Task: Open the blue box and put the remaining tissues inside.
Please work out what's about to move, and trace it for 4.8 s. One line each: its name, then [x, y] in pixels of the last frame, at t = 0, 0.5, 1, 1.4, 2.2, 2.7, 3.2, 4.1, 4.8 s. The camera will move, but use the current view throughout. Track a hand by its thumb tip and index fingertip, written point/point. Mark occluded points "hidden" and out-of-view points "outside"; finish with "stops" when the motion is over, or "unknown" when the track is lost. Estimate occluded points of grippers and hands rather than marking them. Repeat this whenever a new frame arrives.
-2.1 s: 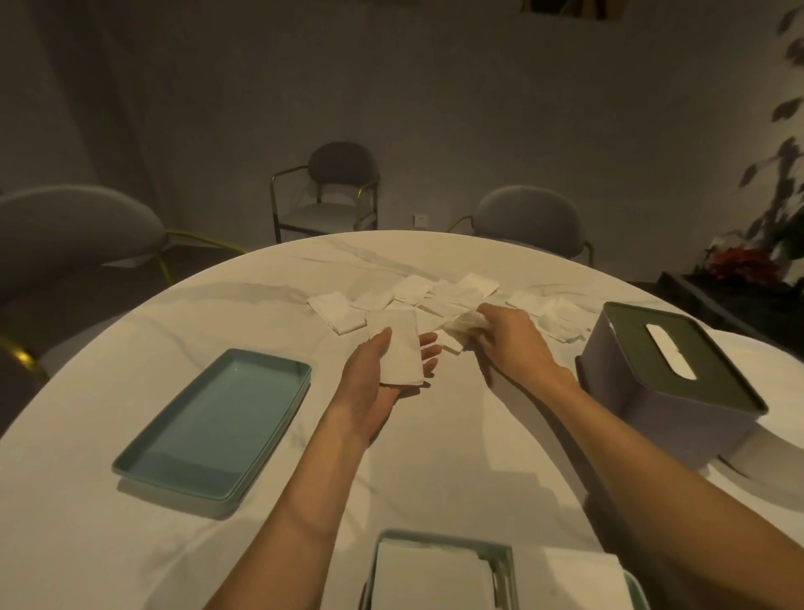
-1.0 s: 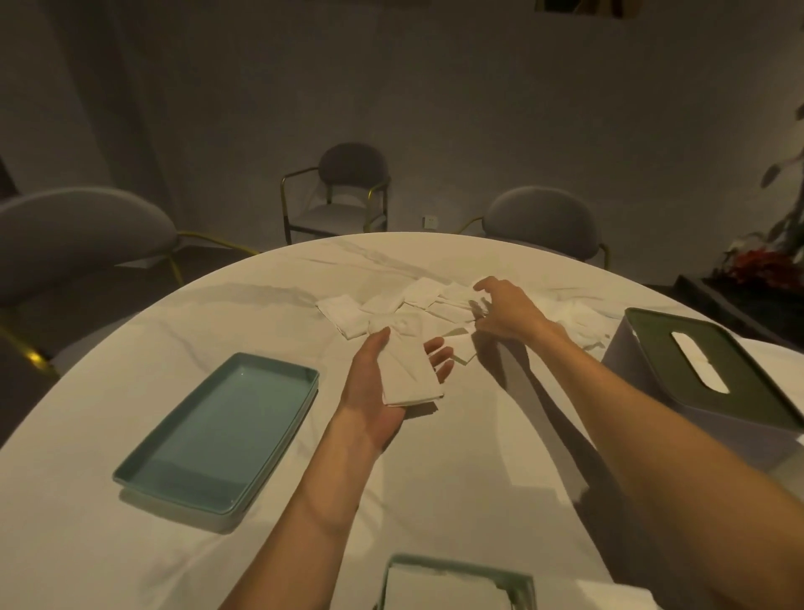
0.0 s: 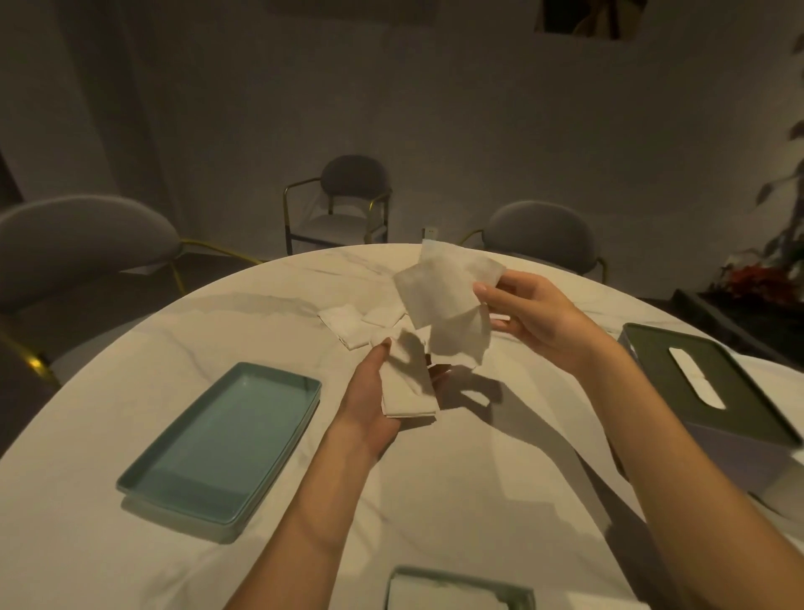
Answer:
stack of white tissues: [407, 381] [429, 401] [432, 417] [431, 403] [461, 431] [454, 421] [435, 403] [404, 397] [447, 423]
bunch of white tissues: [447, 297] [424, 385] [425, 388] [438, 349] [475, 417] [474, 371] [442, 402] hidden hidden
left hand: [391, 342]/[423, 349] [400, 338]/[435, 343] [395, 331]/[439, 357] [401, 347]/[435, 349] [462, 342]/[503, 361] [412, 333]/[486, 364] [437, 345]/[456, 350] [397, 347]/[417, 349] [483, 379]/[496, 395]
right hand: [476, 284]/[463, 273] [448, 344]/[423, 312] [411, 389]/[397, 359] [446, 303]/[437, 298] [426, 350]/[424, 322] [482, 264]/[475, 256] [442, 328]/[452, 317] [475, 323]/[454, 309] [461, 331]/[455, 341]

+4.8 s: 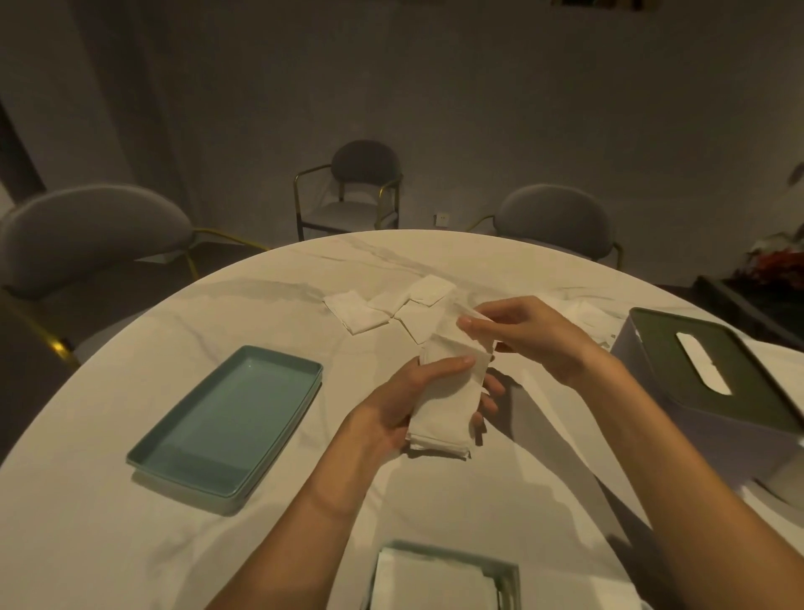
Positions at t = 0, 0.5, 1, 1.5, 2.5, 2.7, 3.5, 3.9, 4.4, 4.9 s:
stack of white tissues: [445, 405] [442, 411] [434, 416] [442, 404] [440, 395] [456, 372] [430, 501] [431, 578] outside outside
bunch of folded white tissues: hidden hidden hidden hidden hidden hidden hidden [439, 342] [439, 342] [422, 320]
left hand: [480, 362]/[495, 379] [479, 372]/[492, 374] [453, 350]/[472, 357] [481, 379]/[486, 380] [446, 314]/[485, 365] [455, 384]/[444, 367] outside/[378, 546] outside [413, 412]/[390, 417] [388, 344]/[382, 351]
right hand: [460, 315]/[455, 326] [466, 323]/[463, 313] [466, 316]/[460, 309] [458, 324]/[451, 324] [444, 368]/[444, 338] [476, 371]/[476, 350] [462, 473]/[443, 445] [417, 583]/[446, 510] [457, 364]/[451, 323] [447, 325]/[440, 326]

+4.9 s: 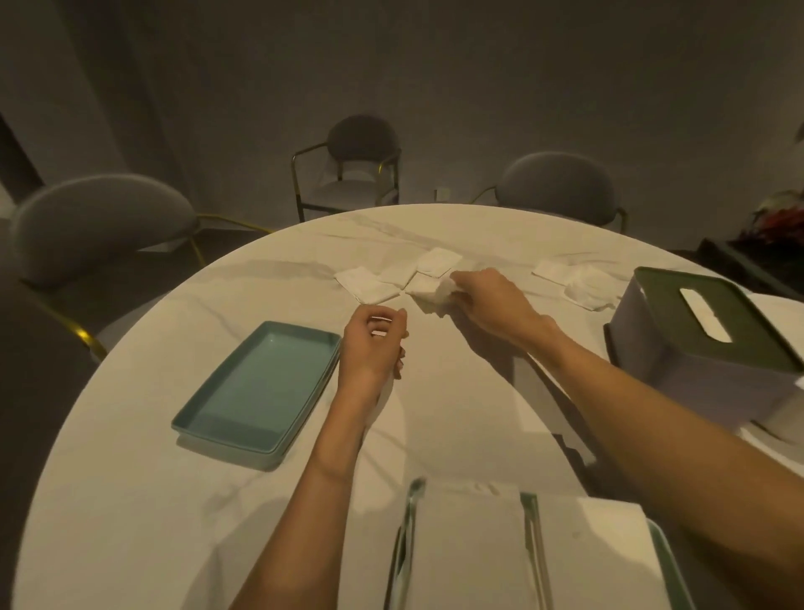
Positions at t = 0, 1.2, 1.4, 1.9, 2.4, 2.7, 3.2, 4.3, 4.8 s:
bunch of folded white tissues: [432, 289] [431, 309] [428, 305] [433, 303] [433, 316] [439, 326] [446, 314] [445, 332] [449, 360]
left hand: [401, 313]/[396, 319] [441, 299]/[425, 289] [424, 304]/[400, 287] [425, 300]/[399, 276] [443, 311]/[434, 287] [430, 287]/[436, 292] [432, 326]/[424, 307] [412, 302]/[439, 303] [432, 280]/[488, 327]
right hand: [456, 294]/[449, 295] [440, 299]/[457, 298] [459, 286]/[454, 290] [465, 307]/[452, 262] [438, 300]/[438, 267] [453, 287]/[446, 281] [470, 258]/[467, 252] [454, 288]/[452, 285] [434, 313]/[442, 303]

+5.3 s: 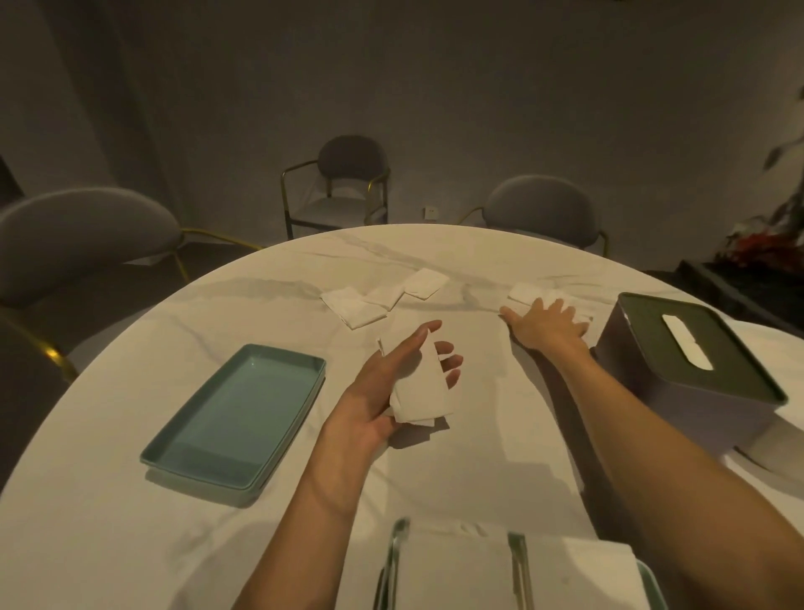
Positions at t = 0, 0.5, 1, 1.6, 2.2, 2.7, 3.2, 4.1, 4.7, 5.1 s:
bunch of folded white tissues: [418, 377] [399, 375] [402, 381] [384, 383] [412, 397] [428, 394] [409, 372] [431, 389] [430, 394] [397, 378]
bunch of crumpled white tissues: [546, 302] [472, 353] [456, 365] [507, 359] [519, 358] [496, 361] [474, 362] [486, 317] [500, 372] [514, 355]
left hand: [432, 332]/[444, 330] [417, 329]/[420, 331] [435, 333]/[425, 322] [410, 331]/[402, 314] [415, 329]/[443, 337] [463, 342]/[455, 349] [447, 354]/[436, 332] [407, 318]/[453, 340] [409, 307]/[463, 345] [433, 336]/[427, 316]
right hand: [505, 308]/[540, 302] [501, 341]/[492, 339] [458, 349]/[448, 353] [482, 332]/[471, 341] [458, 322]/[451, 333] [461, 318]/[451, 313] [459, 354]/[460, 330] [501, 274]/[485, 274] [438, 357]/[446, 350] [465, 319]/[469, 317]

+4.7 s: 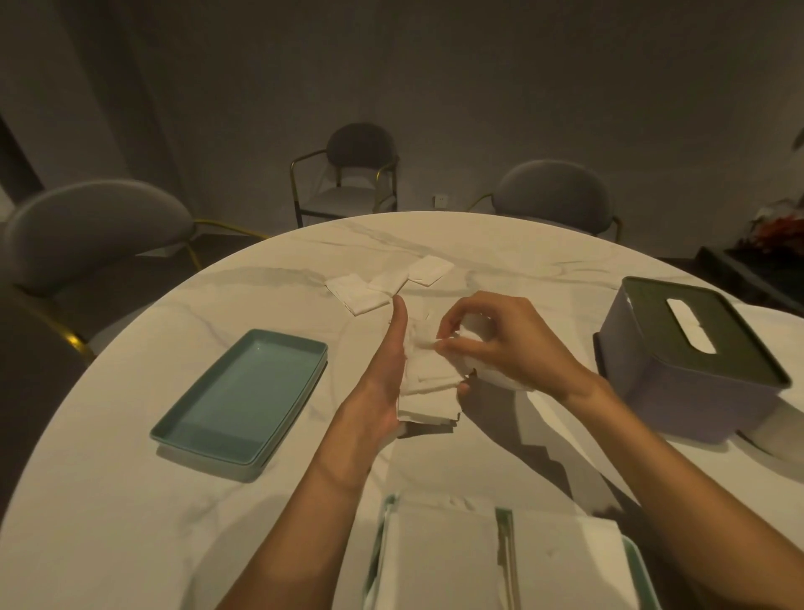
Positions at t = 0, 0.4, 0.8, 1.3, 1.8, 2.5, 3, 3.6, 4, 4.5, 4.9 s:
bunch of folded white tissues: [427, 377] [394, 361] [399, 361] [396, 366] [442, 400] [443, 391] [409, 368] [383, 358] [391, 361] [399, 369] [405, 379]
bunch of crumpled white tissues: [487, 352] [502, 336] [503, 355] [528, 346] [521, 362] [457, 382] [410, 364] hidden hidden hidden hidden
white tissue: hidden hidden hidden hidden [408, 311] [408, 311] [408, 311] [400, 296] [402, 304] [404, 348] [405, 346]
left hand: [406, 291]/[461, 329] [430, 320]/[425, 301] [427, 329]/[414, 301] [415, 328]/[416, 315] [471, 341]/[490, 380] [455, 335]/[478, 335] [411, 333]/[433, 336] [377, 327]/[393, 329] [378, 313]/[406, 332] [378, 295]/[426, 324] [397, 319]/[418, 349]
right hand: [435, 341]/[443, 334] [462, 303]/[466, 301] [449, 338]/[445, 313] [462, 314]/[462, 308] [451, 334]/[454, 328] [437, 326]/[444, 321] [434, 297]/[433, 295] [421, 285]/[414, 280] [426, 289]/[407, 279] [418, 316]/[411, 308] [417, 302]/[400, 298]

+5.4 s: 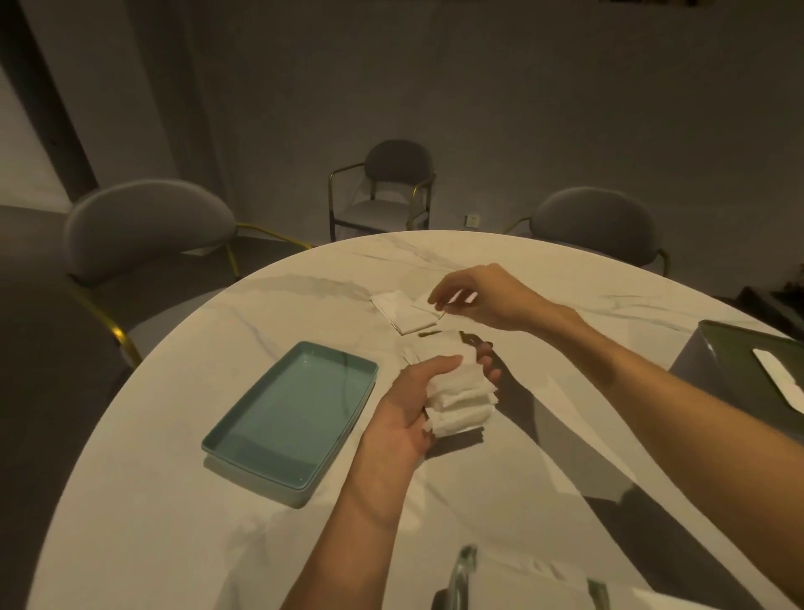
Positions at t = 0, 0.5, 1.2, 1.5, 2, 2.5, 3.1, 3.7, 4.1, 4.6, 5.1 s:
bunch of folded white tissues: [456, 390] [435, 380] [458, 399] [454, 396] [440, 381] [441, 384] [458, 391] [445, 392] [459, 391] [444, 383] [455, 395]
folded white tissue: [403, 312] [404, 293] [467, 378] [459, 382] [444, 366] [444, 373] hidden hidden hidden hidden hidden
folded white tissue: [436, 302] [436, 302] [436, 302] [436, 302] [428, 303] [464, 292] [466, 350] [485, 353] [460, 371] [444, 365] hidden
folded white tissue: [474, 291] [474, 291] [474, 291] [474, 291] [474, 291] [474, 291] [474, 291] [474, 291] [474, 291] [462, 294] [475, 331]
left hand: [469, 366]/[485, 358] [445, 362]/[443, 341] [446, 314]/[496, 361] [457, 322]/[489, 355] [447, 363]/[459, 348] [445, 349]/[465, 354] [440, 322]/[475, 343] [458, 344]/[477, 351] [453, 323]/[490, 347] [459, 357]/[470, 350] [444, 333]/[482, 356]
right hand: [446, 310]/[432, 300] [423, 279]/[422, 277] [456, 339]/[450, 333] [460, 321]/[456, 317] [430, 314]/[432, 297] [464, 268]/[461, 269] [475, 321]/[470, 331] [498, 294]/[477, 292] [461, 321]/[455, 324] [460, 304]/[467, 301] [478, 310]/[464, 296]

